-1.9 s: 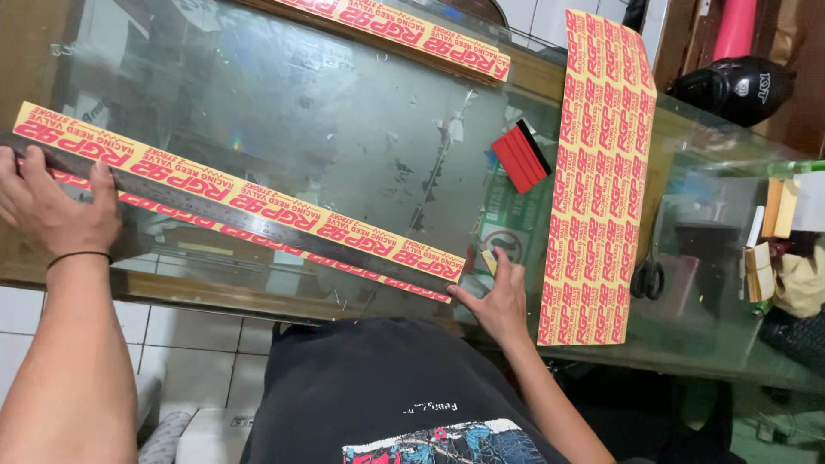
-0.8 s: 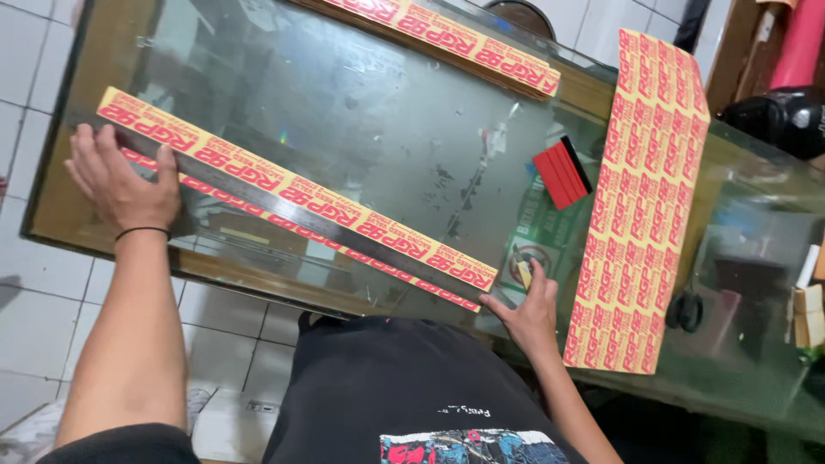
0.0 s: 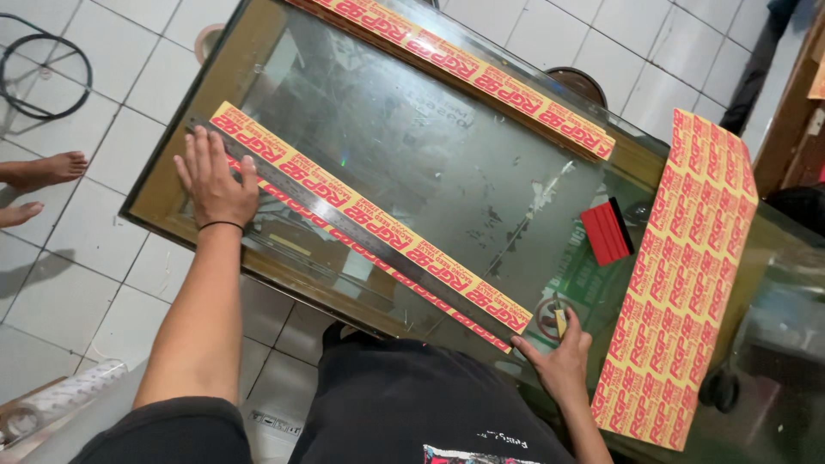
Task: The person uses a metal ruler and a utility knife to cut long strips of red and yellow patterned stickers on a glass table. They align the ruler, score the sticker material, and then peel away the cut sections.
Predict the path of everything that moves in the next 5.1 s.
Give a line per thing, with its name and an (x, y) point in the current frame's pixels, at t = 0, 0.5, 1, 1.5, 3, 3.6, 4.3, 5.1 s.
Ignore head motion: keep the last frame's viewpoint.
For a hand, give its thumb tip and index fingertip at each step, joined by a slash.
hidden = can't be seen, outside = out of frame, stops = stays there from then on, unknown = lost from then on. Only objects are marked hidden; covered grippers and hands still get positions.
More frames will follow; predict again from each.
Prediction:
yellow utility knife: (561, 321) (560, 318) (561, 319) (561, 319) (563, 322) (562, 320) (566, 321) (580, 294)
left hand: (247, 159)/(213, 132) (246, 158)/(214, 131) (246, 160)/(213, 131) (245, 159)/(214, 131) (249, 161)/(212, 132) (250, 161)/(212, 132) (252, 157)/(215, 130) (290, 178)/(212, 125)
right hand: (516, 339)/(568, 309) (515, 337)/(566, 308) (515, 338)/(566, 308) (515, 337)/(567, 308) (517, 338)/(570, 310) (515, 336)/(568, 308) (520, 340)/(574, 308) (555, 302)/(575, 284)

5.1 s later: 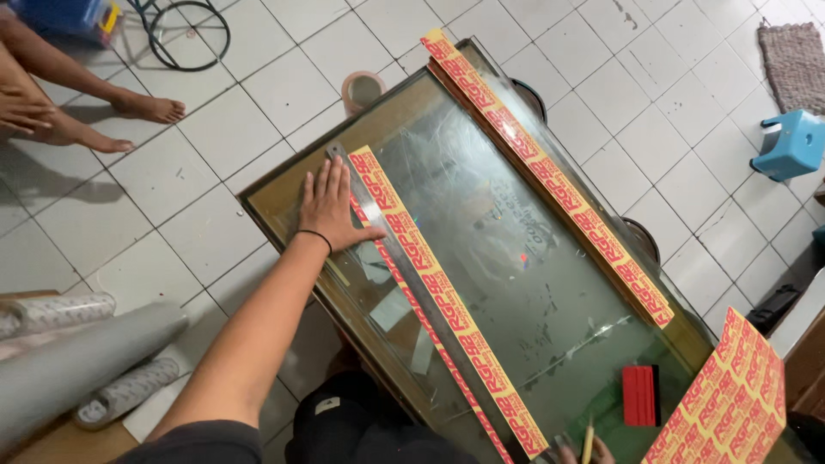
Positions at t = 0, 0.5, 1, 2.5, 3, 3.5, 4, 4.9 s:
long metal ruler: (419, 294) (406, 277) (408, 277) (413, 283) (417, 288) (414, 288) (423, 301) (426, 311)
yellow utility knife: (588, 443) (379, 178) (371, 187) (413, 266) (431, 292) (433, 293) (485, 380) (489, 390)
left hand: (386, 233)/(344, 165) (386, 242)/(348, 174) (372, 234)/(350, 174) (408, 288)/(382, 234) (431, 305)/(399, 259) (458, 357)/(415, 289) (460, 357)/(416, 292) (481, 415)/(456, 353)
right hand: (562, 441)/(586, 431) (374, 189)/(382, 187) (371, 200)/(376, 195) (419, 288)/(425, 282) (444, 308)/(447, 305) (442, 317)/(445, 307) (491, 405)/(491, 389) (495, 418)/(494, 396)

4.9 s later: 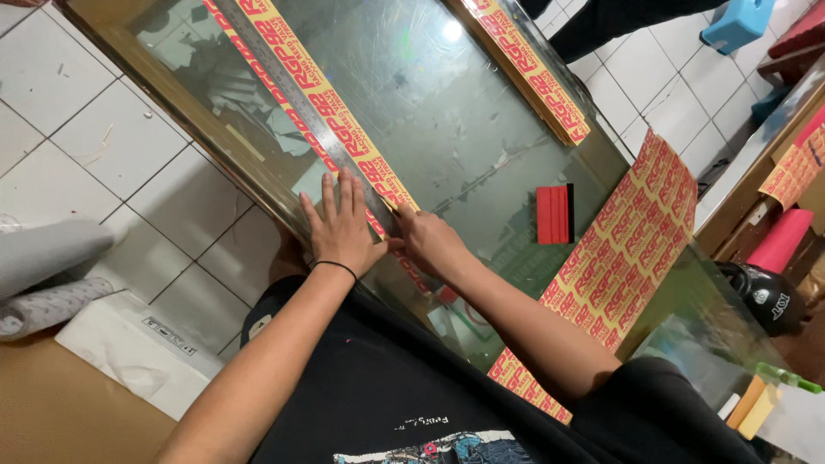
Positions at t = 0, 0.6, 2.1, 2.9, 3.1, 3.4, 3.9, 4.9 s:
long metal ruler: (317, 134) (328, 139) (342, 81) (356, 59) stops
yellow utility knife: (392, 209) (458, 300) (429, 170) (337, 129) (396, 95) (314, 85) (330, 114) (400, 128)
red and yellow sticker strip: (340, 126) (340, 126) (340, 126) (326, 96) (363, 64) (273, 59) (274, 72) (349, 55)
red and yellow sticker strip: (305, 137) (305, 137) (324, 140) (294, 114) (277, 121) (309, 121) (290, 111) (346, 91)
left hand: (391, 243)/(358, 180) (408, 242)/(353, 176) (326, 143)/(274, 79) (275, 110)/(266, 53) (261, 103)/(218, 54) (301, 101)/(301, 94) outside outside
right hand: (397, 233)/(400, 219) (475, 328)/(462, 299) (406, 185)/(429, 166) (321, 141)/(345, 147) (363, 105)/(368, 97) (287, 88)/(293, 94) (301, 124)/(308, 140) (393, 147)/(404, 124)

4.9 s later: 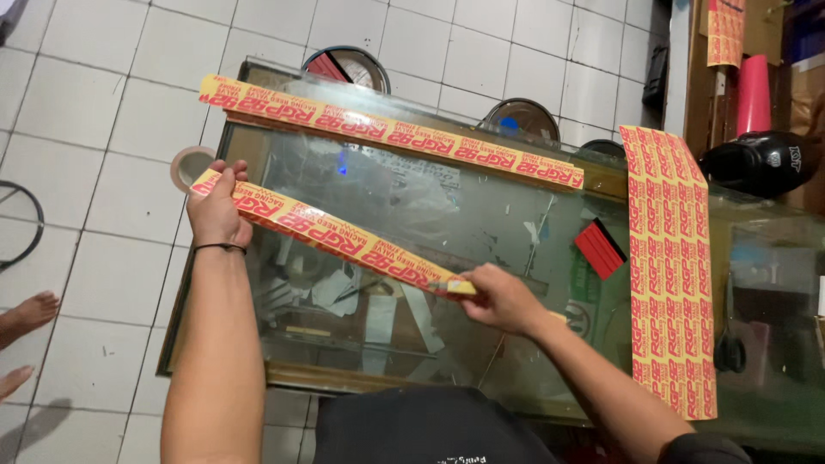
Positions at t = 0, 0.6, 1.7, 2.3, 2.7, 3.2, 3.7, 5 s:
long metal ruler: (367, 258) (367, 258) (367, 258) (367, 258) (367, 258) (367, 258) (407, 247) (419, 222)
yellow utility knife: (456, 286) (455, 150) (549, 143) (597, 171) (608, 210) (649, 263) (655, 275) (465, 255)
red and yellow sticker strip: (380, 255) (406, 128) (418, 135) (425, 142) (411, 136) stops
red and yellow sticker strip: (376, 262) (402, 138) (414, 143) (418, 148) hidden hidden hidden hidden
wide red and yellow sticker sheet: (670, 271) (670, 271) (670, 271) (670, 271) (670, 271) (686, 281) (695, 300) (388, 327)
left hand: (231, 171)/(221, 165) (368, 139)/(351, 68) (381, 148)/(383, 117) (388, 154)/(390, 127) (444, 205)/(447, 170) (555, 328)/(560, 286) (571, 304)/(571, 284) (309, 342)/(309, 370)
right hand: (461, 304)/(457, 281) (460, 167)/(467, 145) (543, 159)/(549, 132) (593, 173)/(585, 175) (606, 216)/(604, 214) (637, 276)/(662, 265) (654, 287)/(660, 285) (477, 261)/(466, 242)

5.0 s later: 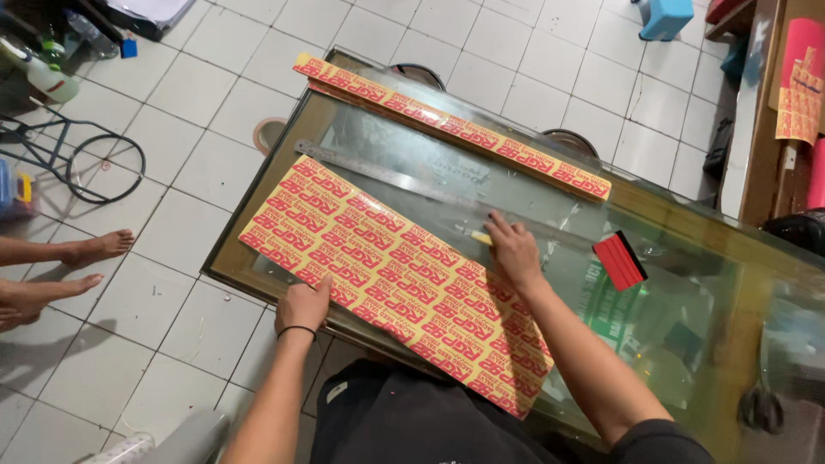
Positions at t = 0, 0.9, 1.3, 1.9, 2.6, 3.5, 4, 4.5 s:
yellow utility knife: (482, 237) (548, 285) hidden hidden (581, 330) hidden hidden hidden
wide red and yellow sticker sheet: (397, 281) (406, 262) (409, 258) (410, 260) (398, 285) (270, 155) (354, 260) (380, 257)
red squeegee with black edge: (620, 260) (527, 272) (477, 325) (447, 255) (605, 321) (557, 283) (602, 292) (483, 298)
left hand: (325, 276)/(319, 304) (411, 307)/(394, 261) (405, 296)/(397, 261) (405, 296)/(397, 262) (440, 309)/(438, 242) (257, 164)/(261, 192) (347, 317)/(343, 342) (406, 264)/(390, 231)
right hand: (492, 245)/(485, 224) (502, 274)/(517, 288) (469, 330)/(480, 334) (433, 259)/(438, 263) (592, 325)/(597, 338) (545, 283)/(540, 296) (593, 293)/(588, 302) (465, 308)/(476, 306)

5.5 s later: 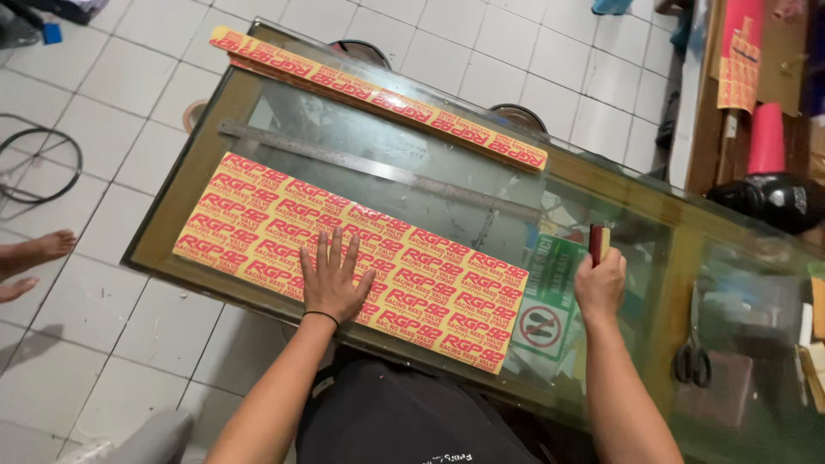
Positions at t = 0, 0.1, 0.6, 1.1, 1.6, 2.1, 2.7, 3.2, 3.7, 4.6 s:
long metal ruler: (380, 169) (380, 169) (361, 163) (370, 166) (378, 183) (348, 183) (345, 216) (364, 225) (364, 235) (350, 230)
yellow utility knife: (605, 244) (585, 248) (466, 182) (466, 198) (471, 241) (445, 258) (430, 259) (504, 301) (499, 315) (496, 322)
wide red and yellow sticker sheet: (351, 262) (348, 268) (323, 310) (289, 270) (272, 285) (294, 239) (353, 270) (360, 259) (346, 240) (346, 240)
red squeegee with black edge: (597, 246) (578, 250) (570, 255) stops
left hand: (374, 272)/(356, 238) (371, 275)/(350, 242) (378, 300)/(350, 270) (318, 271)/(271, 272) (301, 291)/(275, 269) (302, 206)/(263, 197) (362, 240)/(320, 227) (279, 197)/(237, 179) (284, 187)/(238, 162) (291, 185)/(239, 162)
right hand: (589, 256)/(603, 257) (573, 262)/(588, 261) (464, 209)/(475, 185) (474, 221)/(482, 208) (469, 257)/(467, 232) (443, 274)/(440, 246) (438, 276)/(434, 258) (513, 313)/(502, 285) (511, 320)/(504, 298) (510, 322)/(504, 303)

